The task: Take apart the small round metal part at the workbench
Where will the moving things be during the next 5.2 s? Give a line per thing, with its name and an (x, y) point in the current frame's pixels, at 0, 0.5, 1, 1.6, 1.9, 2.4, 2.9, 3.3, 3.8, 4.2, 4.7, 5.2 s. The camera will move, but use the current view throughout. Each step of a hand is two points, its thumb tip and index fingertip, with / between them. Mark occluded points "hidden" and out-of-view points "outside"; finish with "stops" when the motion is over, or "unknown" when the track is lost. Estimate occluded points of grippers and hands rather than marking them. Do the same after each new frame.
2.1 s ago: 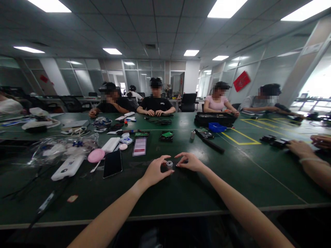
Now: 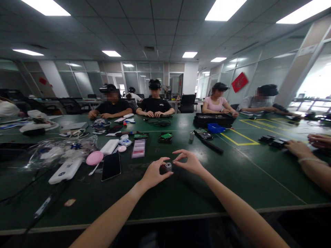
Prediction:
right hand: (175, 164)/(174, 153) (173, 165)/(170, 155) (172, 165)/(170, 155) (172, 165)/(169, 155) (172, 165)/(170, 154) (171, 165)/(170, 154) (171, 165)/(171, 154) (175, 160)/(176, 150) (177, 168)/(174, 156) (177, 159)/(176, 148) (172, 164)/(171, 152) (172, 165)/(181, 161)

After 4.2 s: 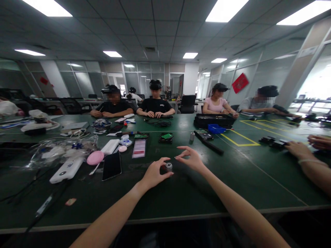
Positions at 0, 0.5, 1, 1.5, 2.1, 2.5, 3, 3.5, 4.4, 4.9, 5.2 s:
right hand: (177, 160)/(177, 149) (173, 164)/(172, 152) (173, 165)/(181, 161) (176, 160)/(183, 156) (181, 166)/(184, 163) (177, 160)/(182, 156) (173, 163)/(177, 159) (172, 165)/(174, 161) (171, 164)/(172, 161) (174, 160)/(175, 159) (174, 161)/(173, 160)

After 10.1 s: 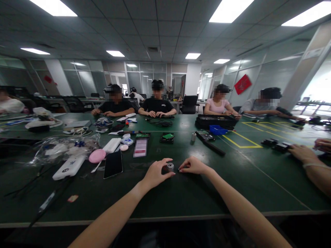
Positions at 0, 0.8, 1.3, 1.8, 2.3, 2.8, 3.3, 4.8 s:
right hand: (181, 171)/(180, 170) (180, 169)/(179, 169) (178, 162)/(176, 161) (175, 164)/(173, 162) stops

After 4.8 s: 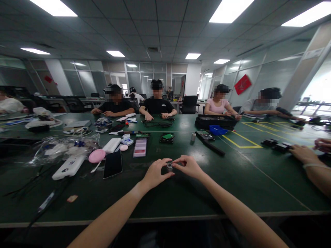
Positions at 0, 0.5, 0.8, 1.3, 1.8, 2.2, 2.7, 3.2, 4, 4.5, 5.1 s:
left hand: (173, 174)/(173, 161) (173, 174)/(173, 162) (173, 174)/(173, 162) (173, 174)/(173, 161) (173, 174)/(172, 161) (173, 174)/(172, 161) (174, 174)/(172, 162) (173, 174)/(173, 164) (174, 175)/(173, 161) (174, 175)/(172, 163) (174, 174)/(168, 169)
right hand: (174, 165)/(173, 164) (172, 165)/(172, 164) (172, 165)/(171, 164) (173, 166)/(169, 165) (173, 165)/(170, 164) (173, 164)/(170, 162) (179, 170)/(176, 168) (180, 161)/(182, 168) (178, 171)/(176, 167) (175, 160)/(173, 159) (172, 164)/(169, 163)

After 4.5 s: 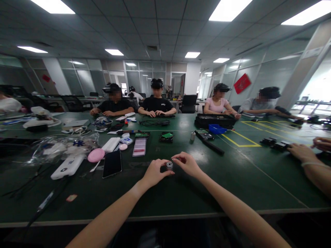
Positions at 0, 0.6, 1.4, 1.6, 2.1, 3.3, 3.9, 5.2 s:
left hand: (173, 173)/(171, 162) (174, 173)/(167, 168) (173, 172)/(168, 168) (174, 173)/(168, 169) (175, 175)/(169, 169) (174, 174)/(168, 168) (174, 173)/(168, 168) (173, 173)/(170, 165)
right hand: (174, 159)/(172, 158) (171, 163)/(168, 162) (173, 165)/(168, 163) (173, 164)/(169, 163) (174, 164)/(170, 163) (173, 163)/(170, 160) (180, 171)/(176, 164) (172, 167)/(168, 161)

